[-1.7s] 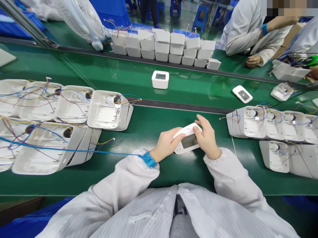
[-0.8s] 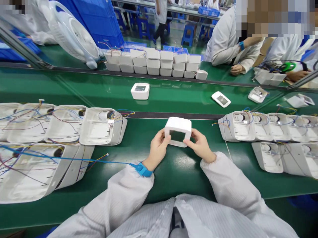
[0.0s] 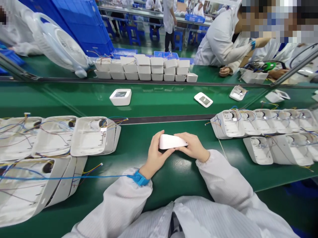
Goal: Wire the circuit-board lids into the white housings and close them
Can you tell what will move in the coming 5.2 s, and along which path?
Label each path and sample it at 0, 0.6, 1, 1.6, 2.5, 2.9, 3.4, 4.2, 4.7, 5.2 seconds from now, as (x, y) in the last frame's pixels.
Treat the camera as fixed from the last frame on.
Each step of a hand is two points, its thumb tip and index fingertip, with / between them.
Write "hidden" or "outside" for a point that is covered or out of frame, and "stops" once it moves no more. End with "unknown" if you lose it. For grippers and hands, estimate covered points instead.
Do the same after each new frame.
assembled white device with display: (172, 141) (187, 111) (101, 102) stops
white lid with display and circuit board: (203, 100) (203, 100) (203, 100) (195, 96) (172, 126) (171, 131) (168, 135) (165, 139) (155, 136) (169, 141)
white housing with wires: (238, 93) (238, 93) (238, 93) (238, 93) (238, 93) (238, 93) (238, 93) (196, 100) (182, 141) (184, 155)
left hand: (173, 148)/(164, 132) (195, 171)/(201, 165) (191, 162)/(195, 160) (181, 145)/(181, 144) (154, 131)/(163, 126) (165, 138)/(167, 130) (168, 136)/(173, 134) (167, 137)/(171, 132) (160, 138)/(165, 130) (170, 146)/(176, 137)
right hand: (175, 149)/(174, 136) (183, 114)/(179, 117) (172, 116)/(167, 114) (177, 107)/(180, 102) (165, 141)/(166, 133) (168, 140)/(167, 139) (198, 105)/(205, 100) (196, 110)/(197, 109) (174, 156)/(175, 157) (188, 143)/(192, 146)

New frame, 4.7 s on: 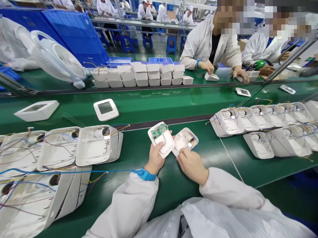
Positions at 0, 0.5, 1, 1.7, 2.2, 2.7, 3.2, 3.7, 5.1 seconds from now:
white lid with display and circuit board: (161, 139) (172, 143) (170, 143) (174, 144) (174, 145) (174, 144) (176, 147) (176, 147) (202, 135)
white housing with wires: (185, 142) (188, 155) (184, 157) stops
left hand: (163, 141)/(167, 132) (174, 148)/(179, 139) (170, 148)/(173, 139) (174, 151)/(174, 142) (175, 154)/(176, 145) (175, 152)/(177, 144) (175, 153)/(179, 143) (176, 152)/(181, 144) unknown
right hand: (178, 158)/(179, 158) (190, 144)/(194, 146) (181, 139)/(180, 141) (181, 143)/(181, 148) (179, 142)/(182, 150) (180, 141)/(181, 143) (181, 144)/(179, 132) (181, 143)/(178, 133) (183, 146)/(174, 152)

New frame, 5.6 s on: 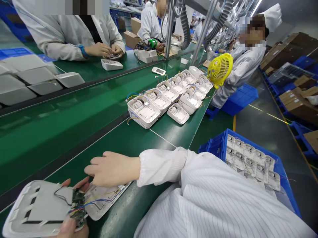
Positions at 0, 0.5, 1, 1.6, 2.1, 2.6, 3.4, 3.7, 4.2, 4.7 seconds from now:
white lid with display and circuit board: (67, 189) (47, 211) (50, 211) (60, 202) (53, 205) (58, 203) (100, 190) (109, 187) (99, 183) (97, 192)
white housing with wires: (105, 196) (105, 196) (105, 196) (105, 196) (105, 196) (105, 196) (119, 179) (117, 186) (101, 187) (80, 188)
right hand: (95, 178)/(102, 181) (85, 189)/(86, 185) (86, 189)/(92, 187) (86, 189)/(93, 185) (84, 216)/(89, 207) unknown

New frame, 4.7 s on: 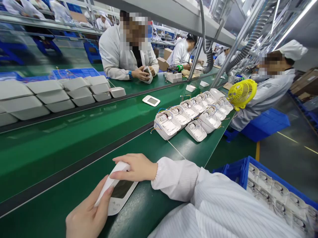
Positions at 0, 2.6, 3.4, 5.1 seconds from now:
white lid with display and circuit board: (121, 190) (106, 159) outside outside
white housing with wires: (110, 182) (100, 150) outside outside
white lid with display and circuit board: (151, 100) (151, 100) (151, 100) (70, 195)
left hand: (109, 188)/(108, 179) (113, 180)/(93, 169) (117, 184)/(117, 177) (78, 194)/(93, 179)
right hand: (109, 178)/(112, 162) (124, 155)/(124, 146) (99, 142)/(98, 138) (90, 198)/(85, 193)

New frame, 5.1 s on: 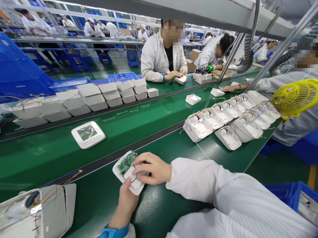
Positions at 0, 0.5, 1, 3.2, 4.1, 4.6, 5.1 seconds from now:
white lid with display and circuit board: (129, 172) (132, 171) (128, 171) hidden (130, 178) (142, 180) (139, 182)
white housing with wires: (193, 99) (193, 99) (193, 99) (147, 199) (162, 189) stops
left hand: (129, 173)/(137, 163) (136, 171)/(136, 161) (133, 170)/(132, 161) unknown
right hand: (136, 178)/(133, 173) (137, 173)/(138, 171) (141, 162)/(138, 162) (149, 177)/(143, 170) (160, 166)/(160, 167) (153, 179)/(155, 177) (155, 167)/(157, 173)

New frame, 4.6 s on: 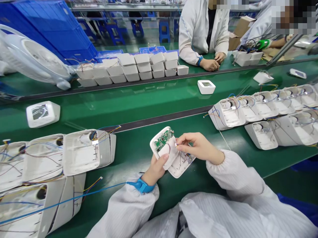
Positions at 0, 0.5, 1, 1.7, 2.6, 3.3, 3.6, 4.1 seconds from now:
white lid with display and circuit board: (164, 147) (163, 147) (162, 146) (169, 148) (168, 151) (171, 141) (165, 143) (163, 143)
left hand: (167, 153)/(171, 142) (166, 157)/(171, 144) (163, 153)/(169, 141) (173, 155)/(175, 144) (170, 153)/(171, 144) (177, 154)/(168, 130) (174, 155)/(164, 132) (170, 160)/(166, 136)
right hand: (176, 147)/(177, 147) (178, 139)/(179, 145) (178, 139)/(179, 143) (176, 144)/(179, 147) (173, 145)/(171, 132) (172, 150)/(168, 147) (177, 138)/(174, 135) (176, 148)/(176, 149)

